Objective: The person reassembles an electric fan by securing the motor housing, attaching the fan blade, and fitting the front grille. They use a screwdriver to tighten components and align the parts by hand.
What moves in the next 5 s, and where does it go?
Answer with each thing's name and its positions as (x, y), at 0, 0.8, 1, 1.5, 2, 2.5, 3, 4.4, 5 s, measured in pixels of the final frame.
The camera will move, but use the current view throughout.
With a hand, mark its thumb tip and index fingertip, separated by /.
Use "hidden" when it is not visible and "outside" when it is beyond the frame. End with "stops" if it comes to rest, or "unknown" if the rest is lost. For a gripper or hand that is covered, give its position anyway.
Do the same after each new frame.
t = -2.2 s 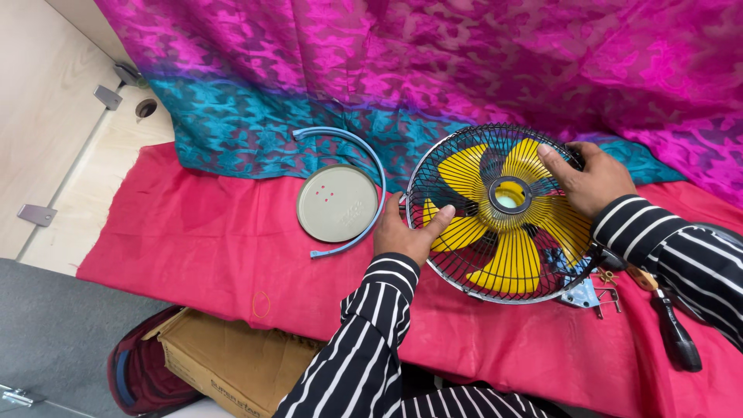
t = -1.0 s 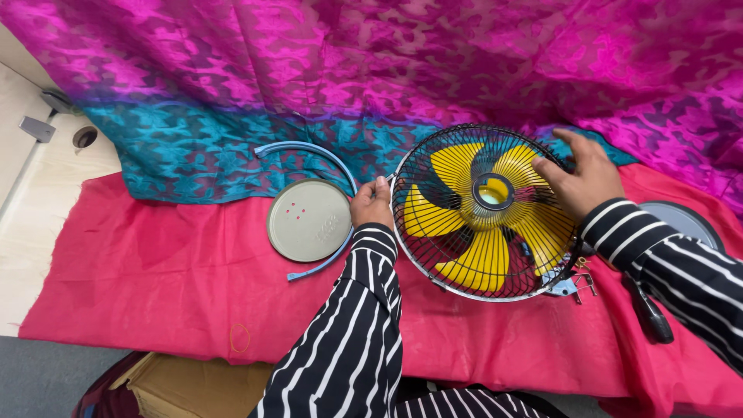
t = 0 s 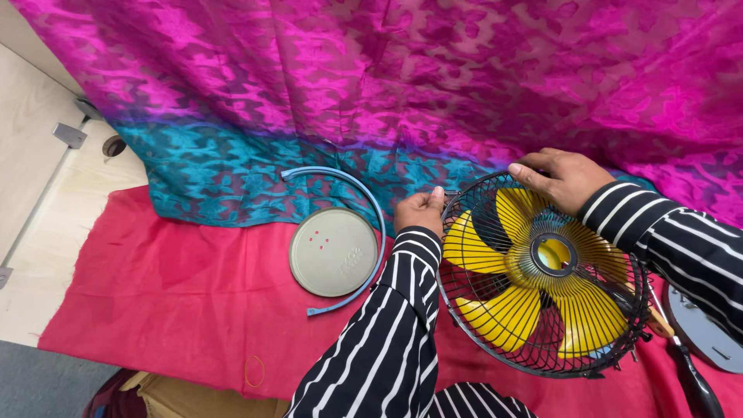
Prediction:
fan head with black grille and yellow blades: (543, 274) (542, 273) (542, 274) (525, 265) (529, 271) (523, 270) (531, 271) (534, 258) (506, 221)
left hand: (440, 190)/(441, 202) (507, 214)/(450, 191) (505, 211)/(452, 196) (398, 186)/(407, 186) (483, 245)/(436, 225) (479, 240)/(449, 222) (475, 237)/(449, 231) (388, 263)/(370, 257) (372, 310)/(359, 288)
right hand: (513, 171)/(521, 165) (520, 168)/(535, 168) (518, 168)/(538, 170) (529, 173)/(554, 172) (569, 187)/(587, 205) (589, 209)/(588, 231) (623, 210)/(578, 229) (621, 266)/(574, 260) (581, 226)/(532, 222)

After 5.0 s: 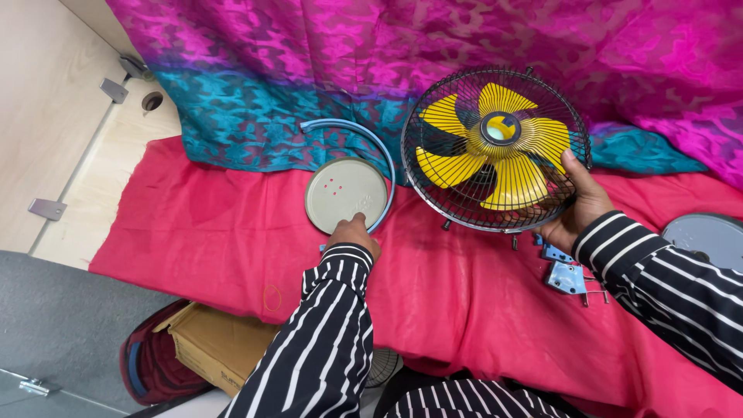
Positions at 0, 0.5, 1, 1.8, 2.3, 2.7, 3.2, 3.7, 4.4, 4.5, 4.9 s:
fan head with black grille and yellow blades: (496, 149) (511, 149) stops
grey-green round base plate: (345, 196) (346, 192) (359, 220) (458, 285) stops
curved blue bracket arm: (385, 152) (395, 151) (409, 173) (501, 233) (517, 236) stops
blue plastic housing half: (567, 278) (567, 278) (567, 278) (567, 278) (588, 295) (661, 297) (682, 306) (645, 287) (634, 283) (643, 285) (653, 299)
blue plastic housing half: (556, 251) (556, 251) (556, 251) (556, 251) (556, 251) (569, 252) (569, 262) (569, 285) (596, 273) (590, 275) (583, 257)
left hand: (371, 241)/(360, 223) (362, 237)/(359, 218) (370, 268)/(372, 250) (483, 324)/(481, 306) (541, 303)/(543, 277) (555, 283)/(564, 257) (565, 273)/(570, 266) (584, 299)/(582, 275) (618, 299)/(614, 250) (607, 297)/(604, 250) (615, 286)/(581, 246)
right hand: (565, 147)/(523, 152) (604, 259)/(614, 252) (661, 297)/(675, 282) (618, 325)/(610, 294) (597, 319)/(593, 294) (657, 316)/(679, 271) (676, 322)/(682, 284) (678, 279)/(638, 275) (662, 276)/(639, 275) (667, 281)/(648, 279) (685, 293)/(655, 287)

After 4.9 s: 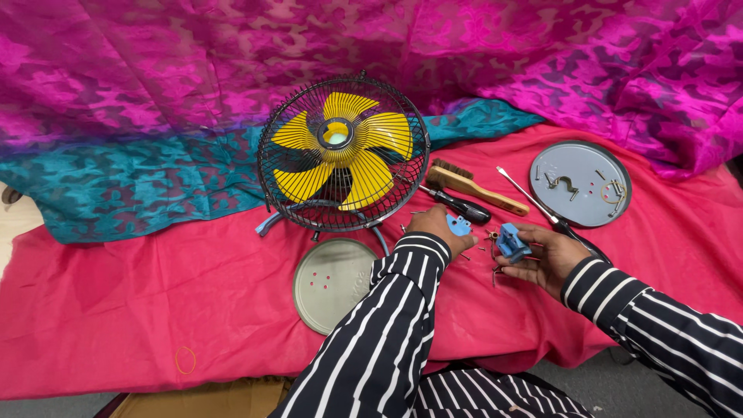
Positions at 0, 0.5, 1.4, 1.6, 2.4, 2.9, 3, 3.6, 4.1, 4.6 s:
blue plastic housing half: (512, 243) (513, 238) (534, 241) (525, 249) (485, 254) (500, 243) (508, 240) (482, 255) (493, 262) (499, 247)
blue plastic housing half: (459, 225) (473, 225) (409, 257) (423, 259) (453, 258) (438, 268) (437, 269) (469, 258) (479, 252) (481, 254)
left hand: (474, 242)/(444, 217) (484, 246)/(464, 192) (408, 248)/(394, 257) (422, 243)/(421, 255) (453, 243)/(445, 255) (440, 255)/(429, 263) (441, 256)/(430, 261) (474, 236)/(465, 245) (489, 249)/(473, 236) (503, 274)/(476, 240)
right hand: (526, 230)/(511, 232) (534, 222)/(507, 228) (538, 227)/(529, 234) (529, 237)/(519, 243) (494, 256)/(490, 249) (499, 259)/(514, 232) (513, 259)/(525, 231) (488, 253)/(484, 236) (500, 234)/(485, 245) (504, 240)/(487, 240)

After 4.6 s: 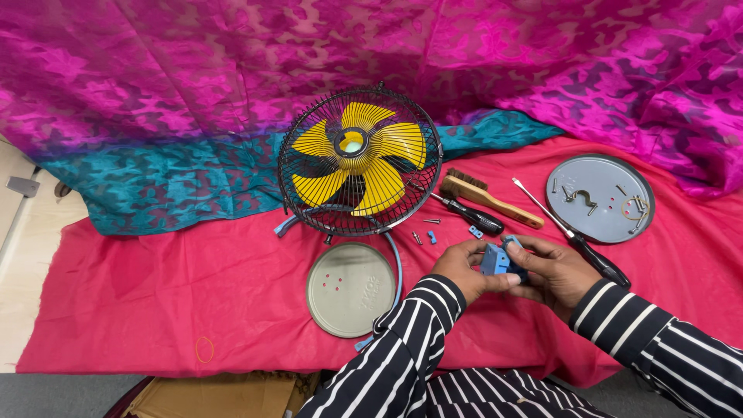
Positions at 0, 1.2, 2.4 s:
blue plastic housing half: (513, 254) (517, 227) (494, 237)
blue plastic housing half: (495, 260) (497, 232) (476, 238)
left hand: (515, 281)/(491, 246) (511, 258)/(504, 209) (495, 252)/(479, 226)
right hand: (518, 248)/(503, 246) (532, 227)/(510, 221) (509, 253)/(496, 227)

